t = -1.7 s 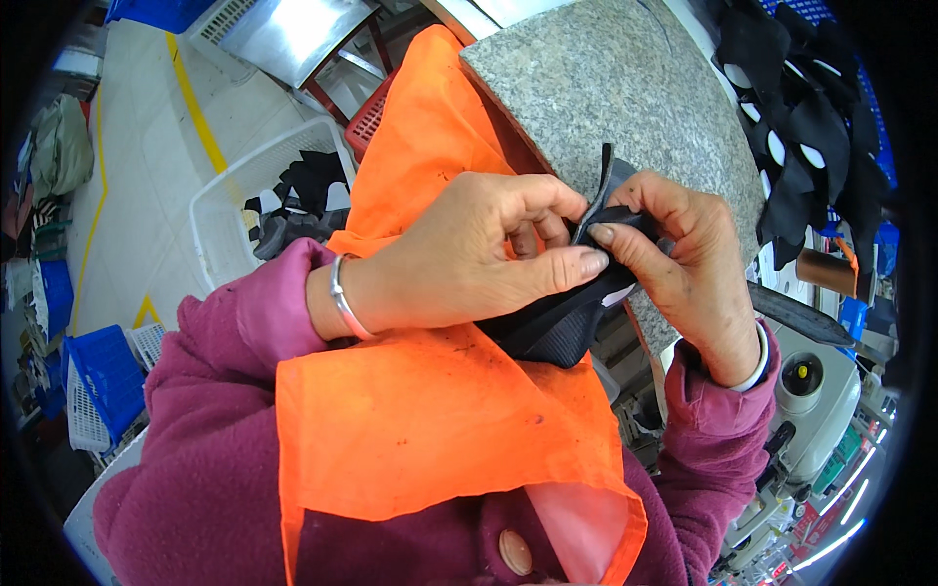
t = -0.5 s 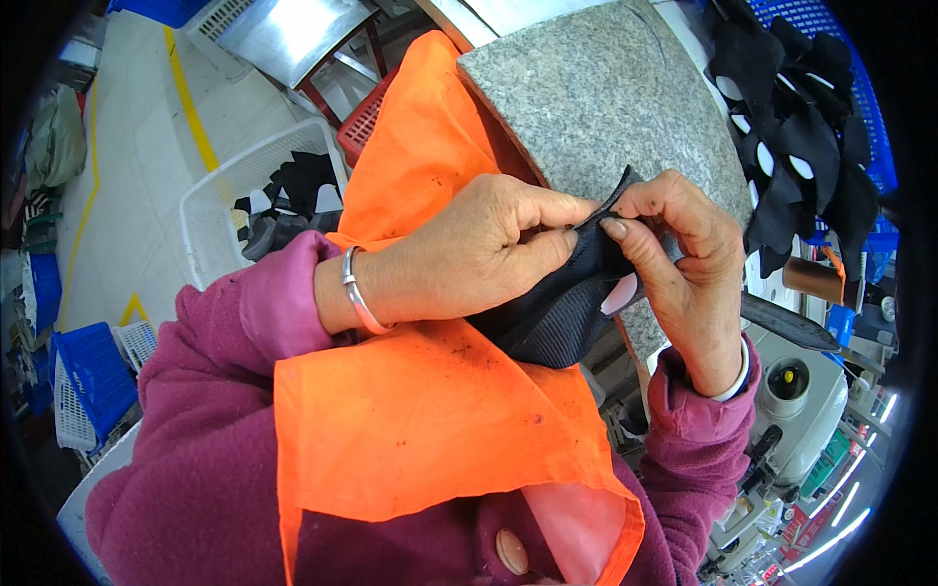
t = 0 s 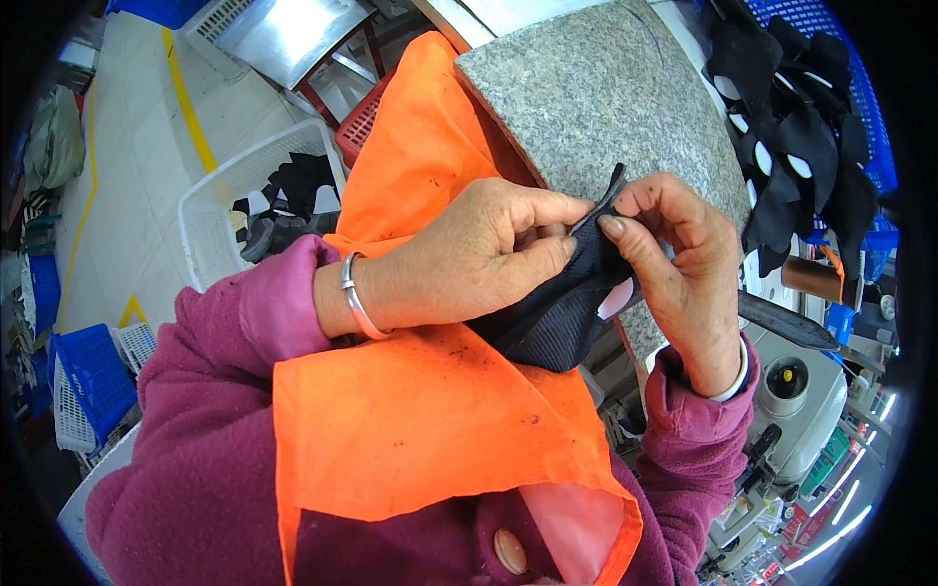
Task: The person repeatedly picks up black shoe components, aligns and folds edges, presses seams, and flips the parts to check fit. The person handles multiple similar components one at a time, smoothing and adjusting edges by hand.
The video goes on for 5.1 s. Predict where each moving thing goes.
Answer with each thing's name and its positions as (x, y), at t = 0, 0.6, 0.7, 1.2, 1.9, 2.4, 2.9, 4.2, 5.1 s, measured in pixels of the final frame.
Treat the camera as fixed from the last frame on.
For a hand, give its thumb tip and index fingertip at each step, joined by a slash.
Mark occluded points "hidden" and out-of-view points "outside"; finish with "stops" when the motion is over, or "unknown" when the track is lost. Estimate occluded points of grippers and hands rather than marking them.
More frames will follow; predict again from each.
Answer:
black shoe component with white oval pad: (575, 289) (582, 289) (582, 293) (590, 294) (567, 297) (619, 272) (620, 159) (628, 295) (633, 265)
left hand: (566, 252)/(600, 228) (565, 251)/(588, 236) (566, 247)/(586, 231) (572, 236)/(577, 235) (537, 255)/(536, 256) (560, 259)/(558, 262) (514, 160)/(555, 149) (682, 229)/(666, 242) (652, 152)/(664, 187)
right hand: (615, 220)/(620, 217) (619, 232)/(626, 212) (623, 223)/(631, 209) (632, 225)/(640, 230) (620, 240)/(627, 242) (631, 195)/(639, 144) (658, 273)/(639, 258) (685, 327)/(700, 304) (691, 293)/(710, 297)

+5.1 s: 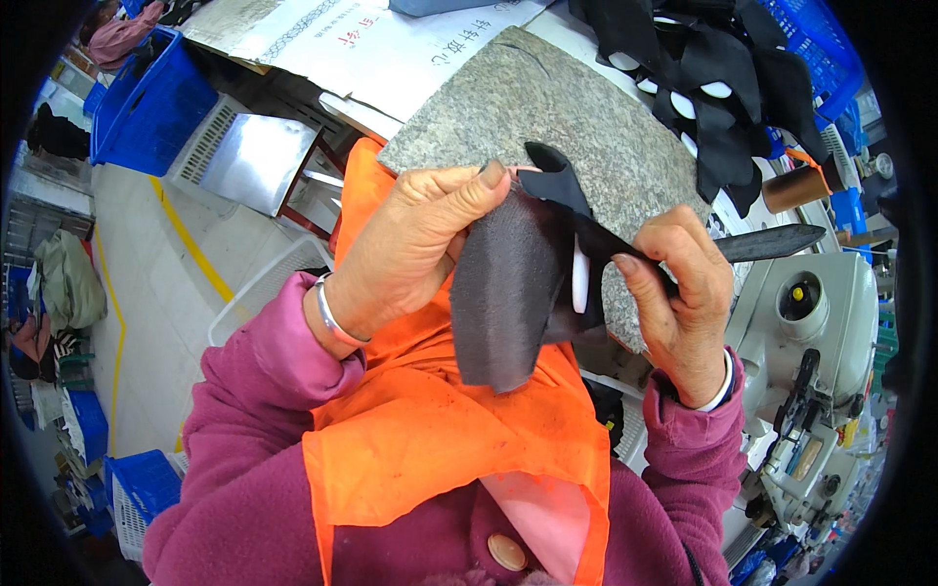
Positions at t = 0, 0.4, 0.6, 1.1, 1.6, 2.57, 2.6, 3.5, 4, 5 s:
black shoe component with white oval pad: (539, 264) (530, 268) (533, 297) (549, 343) (537, 305) (461, 176) (459, 160) outside (522, 23) (402, 192)
left hand: (500, 167)/(539, 187) (531, 198)/(556, 204) (563, 236)/(581, 238) (592, 251)/(584, 291) (551, 212)/(550, 246) (423, 98)/(469, 112) (419, 81)/(466, 94) outside outside (424, 84)/(431, 128)
right hand: (619, 264)/(635, 258) (607, 267)/(632, 252) (573, 287)/(602, 264) (579, 310)/(593, 302) (583, 273)/(588, 255) (550, 249)/(556, 247) (544, 249)/(550, 249) (502, 311)/(498, 320) (502, 388)/(494, 392) (482, 193)/(495, 174)

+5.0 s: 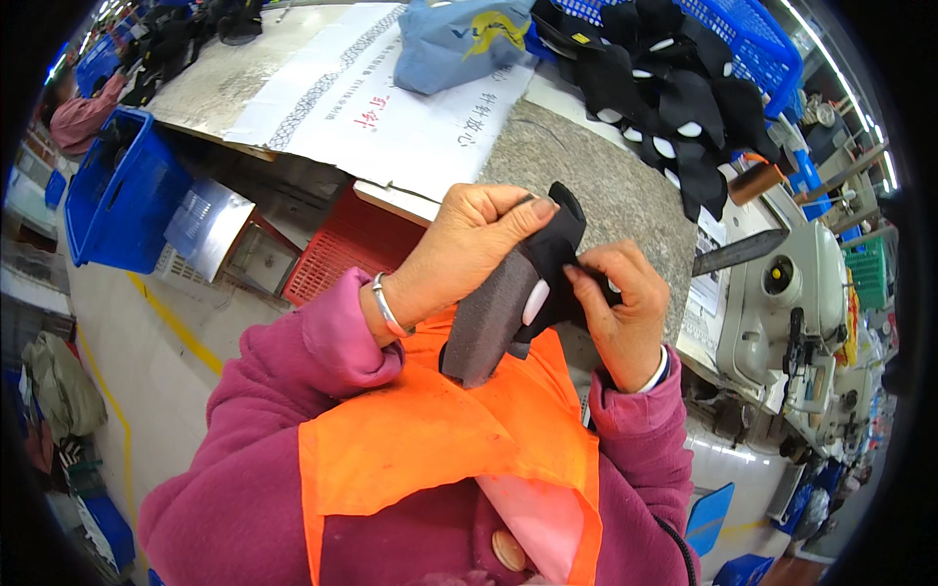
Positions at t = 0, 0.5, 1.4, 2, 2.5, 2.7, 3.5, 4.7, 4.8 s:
black shoe component with white oval pad: (525, 286) (537, 249) (506, 298) (534, 307) (556, 296) (562, 299) (569, 302) (530, 302) (533, 305)
left hand: (545, 201)/(547, 234) (494, 154)/(521, 172) (486, 176)/(488, 199) (518, 162)/(510, 208) (525, 192)/(567, 205) (536, 208)/(567, 224) (589, 253)/(617, 242) (582, 278)/(572, 264) (582, 282)/(574, 268)
right hand: (577, 275)/(588, 260) (617, 240)/(619, 236) (554, 269)/(552, 253) (570, 291)/(575, 273) (586, 280)/(589, 260) (585, 283)/(594, 253) (611, 304)/(637, 275) (610, 297)/(619, 267) (611, 296)/(619, 266)

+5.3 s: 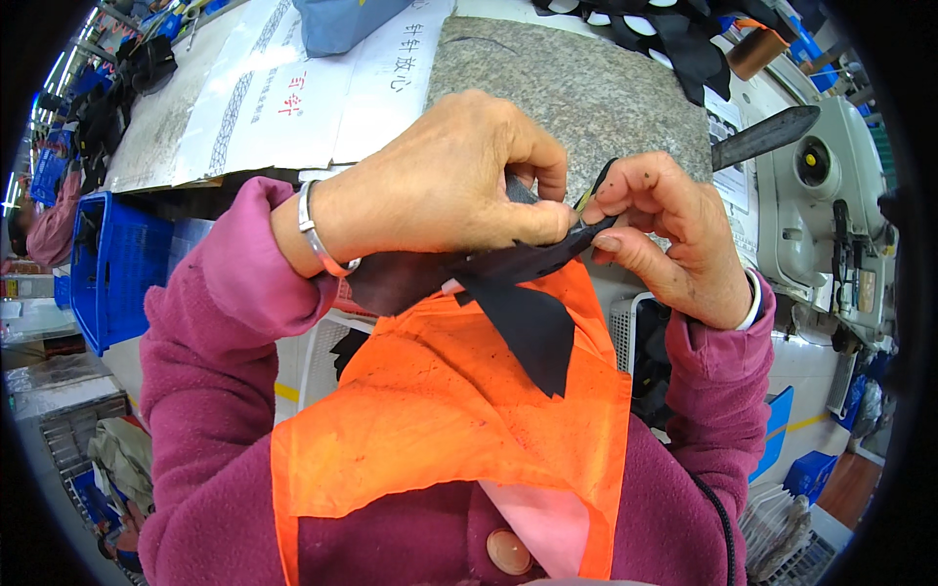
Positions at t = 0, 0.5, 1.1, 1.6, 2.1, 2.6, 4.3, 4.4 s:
black shoe component with white oval pad: (495, 275) (500, 275) (488, 275) (487, 268) (494, 260) (486, 248) (479, 248) (478, 248)
left hand: (554, 222)/(530, 205) (555, 227)/(546, 208) (573, 233)/(528, 228) (578, 200)/(546, 223) (523, 231)/(547, 158) (508, 219)/(488, 160) (503, 216)/(516, 182) (501, 209)/(515, 182)
right hand: (597, 236)/(603, 190) (594, 239)/(579, 214) (590, 242)/(592, 232) (607, 230)/(616, 225) (613, 226)/(621, 221) (612, 225)/(621, 223) (606, 225)/(610, 223) (606, 225)/(610, 223)

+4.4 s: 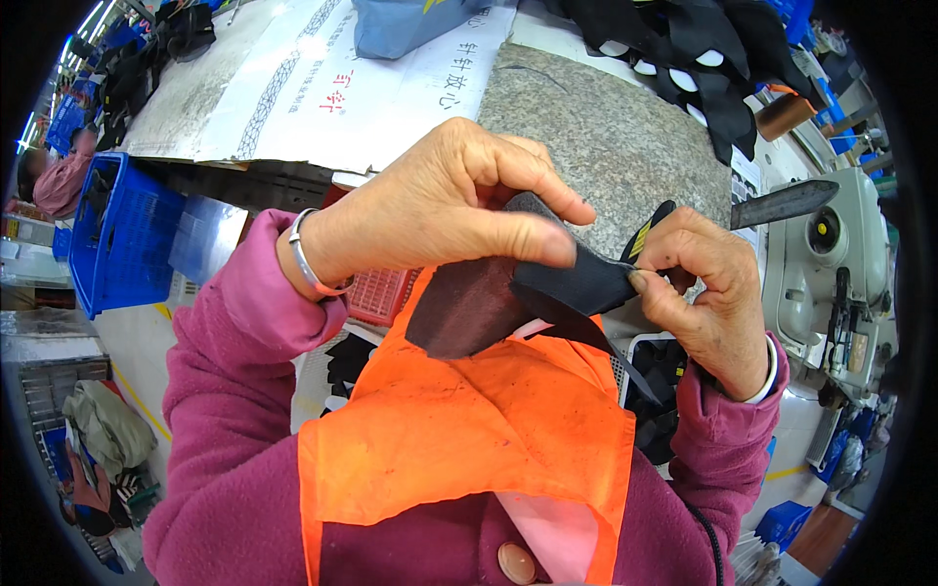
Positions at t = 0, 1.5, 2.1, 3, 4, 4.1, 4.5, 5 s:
black shoe component with white oval pad: (528, 286) (526, 264) (521, 256) (528, 267) (547, 253) (540, 255) (533, 275) (527, 286)
left hand: (563, 255)/(575, 229) (542, 180)/(511, 199) (554, 194)/(551, 193) (536, 204)/(537, 208) (454, 222)/(470, 174) (484, 218)/(466, 183) (547, 170)/(486, 172) (547, 202)/(497, 205)
right hand: (643, 278)/(648, 277) (578, 265)/(588, 261) (626, 246)/(627, 226) (602, 249)/(614, 255) (632, 257)/(618, 244) (628, 267)/(608, 243) (582, 280)/(588, 239) (577, 262)/(586, 260)

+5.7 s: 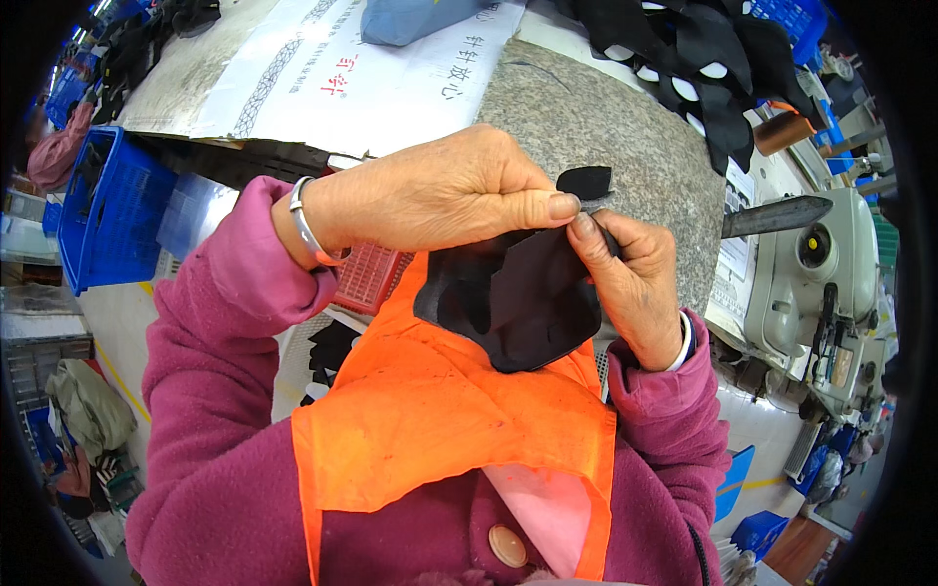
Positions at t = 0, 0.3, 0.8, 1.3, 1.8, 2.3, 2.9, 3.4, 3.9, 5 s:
black shoe component with white oval pad: (525, 281) (517, 298) (534, 276) (529, 271) (538, 281) (541, 280) (543, 282) (538, 294) (542, 287) (559, 251)
left hand: (569, 214)/(502, 237) (556, 266)/(506, 247) (556, 236)/(579, 205) (541, 175)/(484, 205) (564, 215)/(566, 224) (569, 217)/(573, 226) (569, 224)/(573, 230) (552, 201)/(561, 248) (525, 236)/(544, 222) (559, 152)/(538, 156)
right hand: (564, 225)/(562, 247) (566, 220)/(564, 249) (593, 209)/(589, 225) (576, 280)/(574, 275) (589, 224)/(597, 224) (593, 226)/(606, 229) (595, 224)/(608, 224) (581, 229)/(602, 216) (611, 214)/(613, 226) (628, 167)/(628, 176)

